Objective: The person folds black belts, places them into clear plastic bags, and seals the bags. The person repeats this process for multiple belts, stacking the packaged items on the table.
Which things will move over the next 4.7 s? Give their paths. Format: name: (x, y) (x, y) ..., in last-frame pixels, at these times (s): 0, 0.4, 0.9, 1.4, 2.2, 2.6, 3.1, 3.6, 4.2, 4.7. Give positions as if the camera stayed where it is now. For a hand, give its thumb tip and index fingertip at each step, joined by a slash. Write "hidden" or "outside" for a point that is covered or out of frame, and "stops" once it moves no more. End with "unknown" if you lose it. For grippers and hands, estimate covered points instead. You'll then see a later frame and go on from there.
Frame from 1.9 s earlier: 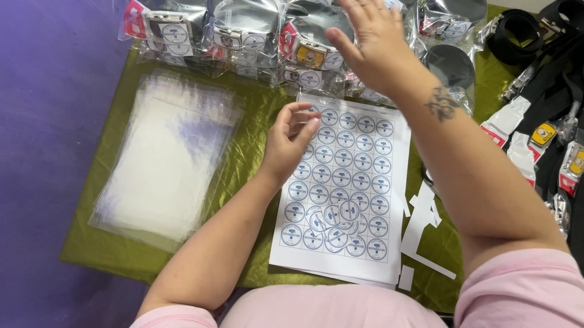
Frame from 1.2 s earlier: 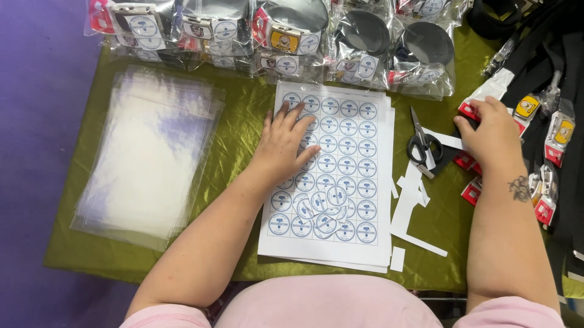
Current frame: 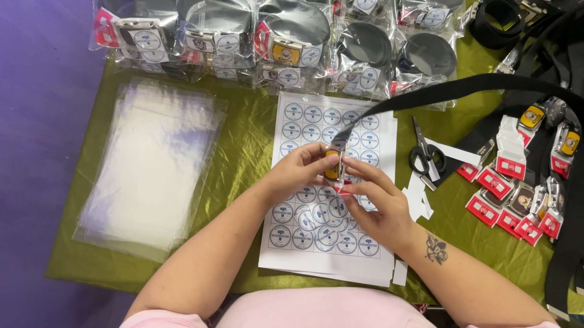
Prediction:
black belt with yellow buckle and red tag: (370, 113) (369, 147) (362, 159) (361, 161) (363, 159) (369, 158) (363, 178) (342, 176) (384, 172) (389, 170)
coiled black belt in clear bag: (426, 66) (426, 66) (426, 66) (426, 66) (426, 66) (426, 66) (426, 66) (426, 66) (430, 98) (434, 88)
left hand: (339, 156)/(341, 160) (335, 172)/(334, 156) (321, 153)/(327, 137) (320, 151)/(323, 137) (304, 139)/(313, 132) (310, 142)/(308, 123) (341, 175)/(341, 159) (302, 138)/(292, 143) (310, 156)/(301, 155) (312, 157)/(303, 155)
right hand: (345, 192)/(344, 190) (364, 165)/(366, 147) (364, 161)/(357, 154) (363, 161)/(356, 155) (366, 160)/(359, 152) (363, 159)/(359, 152) (338, 178)/(347, 176) (354, 166)/(357, 161) (462, 99)/(486, 90) (465, 89)/(467, 80)

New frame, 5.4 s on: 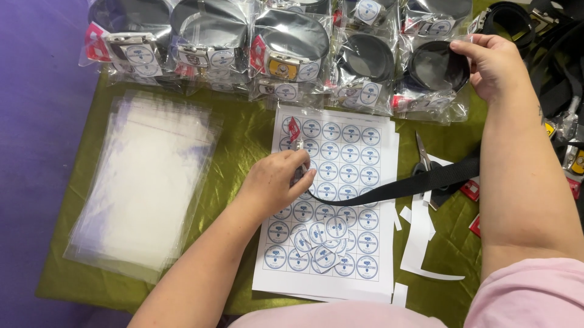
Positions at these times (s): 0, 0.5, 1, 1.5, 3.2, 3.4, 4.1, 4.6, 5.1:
black belt with yellow buckle and red tag: (392, 190) (390, 192) (371, 198) (386, 191) (354, 169) (354, 175) (332, 179) (332, 189) (341, 186)
coiled black belt in clear bag: (434, 75) (418, 82) stops
left hand: (313, 174)/(304, 169) (313, 174)/(304, 169) (310, 171)/(309, 138) (293, 178)/(304, 138) (307, 188)/(308, 188) (311, 198)/(311, 194) (319, 199)/(312, 187) (318, 202)/(318, 184) (322, 203)/(325, 186)
right hand: (453, 45)/(467, 38) (479, 64)/(485, 61) (376, 204)/(371, 185) (517, 185)/(517, 177) (529, 201)/(547, 198) (517, 221)/(525, 214) (407, 180)/(402, 173) (383, 174)/(382, 171) (370, 174)/(360, 162)

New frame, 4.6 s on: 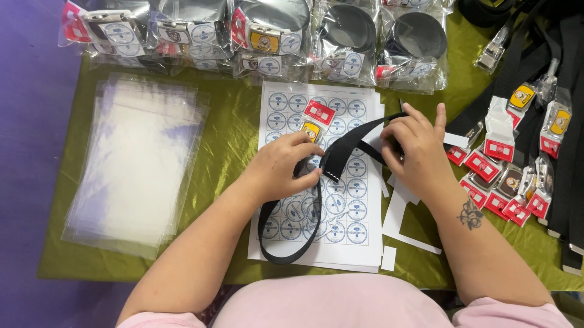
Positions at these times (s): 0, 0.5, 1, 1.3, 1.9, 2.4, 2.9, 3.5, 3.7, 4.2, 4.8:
black belt with yellow buckle and red tag: (334, 159) (343, 156) (346, 163) (335, 172) (333, 160) (329, 156) (324, 164) (318, 177) (312, 178) (311, 172) (320, 154)
left hand: (321, 172)/(320, 155) (326, 172)/(328, 156) (312, 167)/(326, 162) (319, 185)/(327, 169) (312, 161)/(319, 156) (311, 164)/(321, 149) (308, 162)/(313, 148) (274, 150)/(292, 127) (268, 147)/(286, 129) (281, 153)/(281, 144) (274, 145)/(286, 137)
right hand: (384, 143)/(383, 140) (371, 143)/(360, 130) (377, 139)/(367, 125) (348, 157)/(347, 146) (357, 161)/(344, 154) (356, 162)/(342, 155) (352, 178)/(341, 173) (356, 176)/(346, 180) (357, 163)/(349, 167) (345, 191)/(333, 178) (361, 168)/(344, 154)

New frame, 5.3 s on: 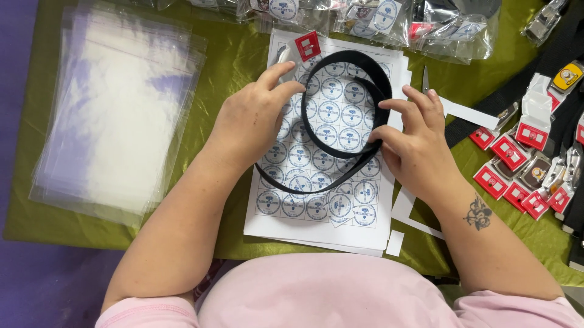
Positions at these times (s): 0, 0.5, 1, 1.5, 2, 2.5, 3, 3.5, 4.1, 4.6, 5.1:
black belt with yellow buckle and red tag: (338, 118) (339, 116) (345, 115) (346, 111) (353, 102) (366, 106) (358, 118) (356, 126) (361, 122) (348, 145) (356, 128)
left hand: (268, 107)/(296, 90) (276, 106)/(297, 90) (274, 112)/(295, 105) (279, 106)/(289, 111) (316, 144)/(310, 133) (285, 129)/(264, 133) (297, 141)/(288, 141) (289, 141)/(288, 138) (283, 144)/(273, 145) (303, 124)/(310, 104) (270, 113)/(285, 57)
right hand: (387, 138)/(377, 141) (384, 145)/(377, 148) (354, 171)/(350, 156) (354, 172)/(346, 160) (356, 159)/(351, 145) (401, 146)/(392, 144) (360, 160)/(352, 155) (406, 145)/(396, 148) (382, 162)/(374, 152) (372, 157)/(367, 145) (370, 166)/(362, 155)

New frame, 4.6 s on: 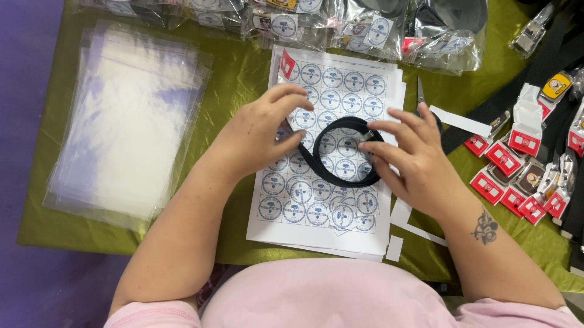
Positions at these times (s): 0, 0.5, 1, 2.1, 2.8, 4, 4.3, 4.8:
black belt with yellow buckle and red tag: (345, 152) (353, 136) (340, 143) (344, 151) (367, 149) (355, 131) (357, 130) (370, 121)
clear plastic bag: (129, 125) (129, 125) (129, 125) (129, 125) (129, 125) (129, 126) (125, 112) (270, 118)
left hand: (303, 133)/(309, 114) (271, 123)/(285, 71) (298, 129)/(307, 95) (310, 127)/(322, 93) (335, 150)/(356, 121) (146, 77)/(121, 52) (130, 59)/(104, 32) (343, 156)/(349, 109)
right hand: (369, 164)/(363, 152) (368, 173)/(359, 162) (362, 171)/(353, 152) (382, 150)/(373, 155) (388, 125)/(388, 124) (356, 155)/(365, 124) (357, 154)/(367, 126) (368, 144)/(375, 126)

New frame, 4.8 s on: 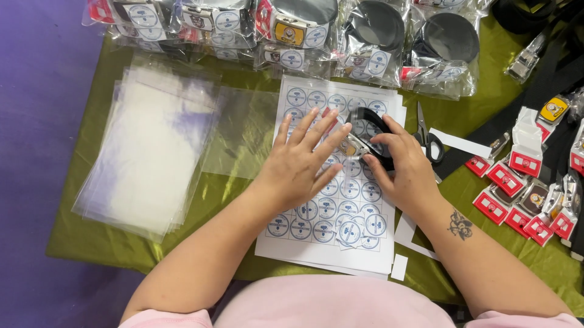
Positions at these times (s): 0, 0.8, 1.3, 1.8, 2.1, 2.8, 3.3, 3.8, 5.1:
black belt with yellow buckle and red tag: (369, 138) (362, 131) (363, 126) (362, 126) (360, 125) (367, 121) (359, 122) (407, 124) (357, 170)
clear plastic bag: (274, 134) (271, 131) (265, 126) (262, 131) (233, 124) (287, 104) (293, 112) (299, 110) (311, 118)
left hand: (343, 169)/(347, 126) (348, 178)/(334, 156) (311, 155)/(321, 142) (306, 157)/(317, 141) (267, 141)/(276, 128) (333, 145)/(344, 144) (301, 140)/(304, 151) (283, 136)/(299, 109) (311, 152)/(338, 137)
right hand: (367, 158)/(373, 141) (372, 153)/(361, 146) (371, 153)/(359, 143) (366, 154)/(356, 142) (362, 154)/(353, 141) (363, 155)/(355, 140) (363, 150)/(354, 136) (406, 154)/(411, 142) (375, 172)/(368, 151)

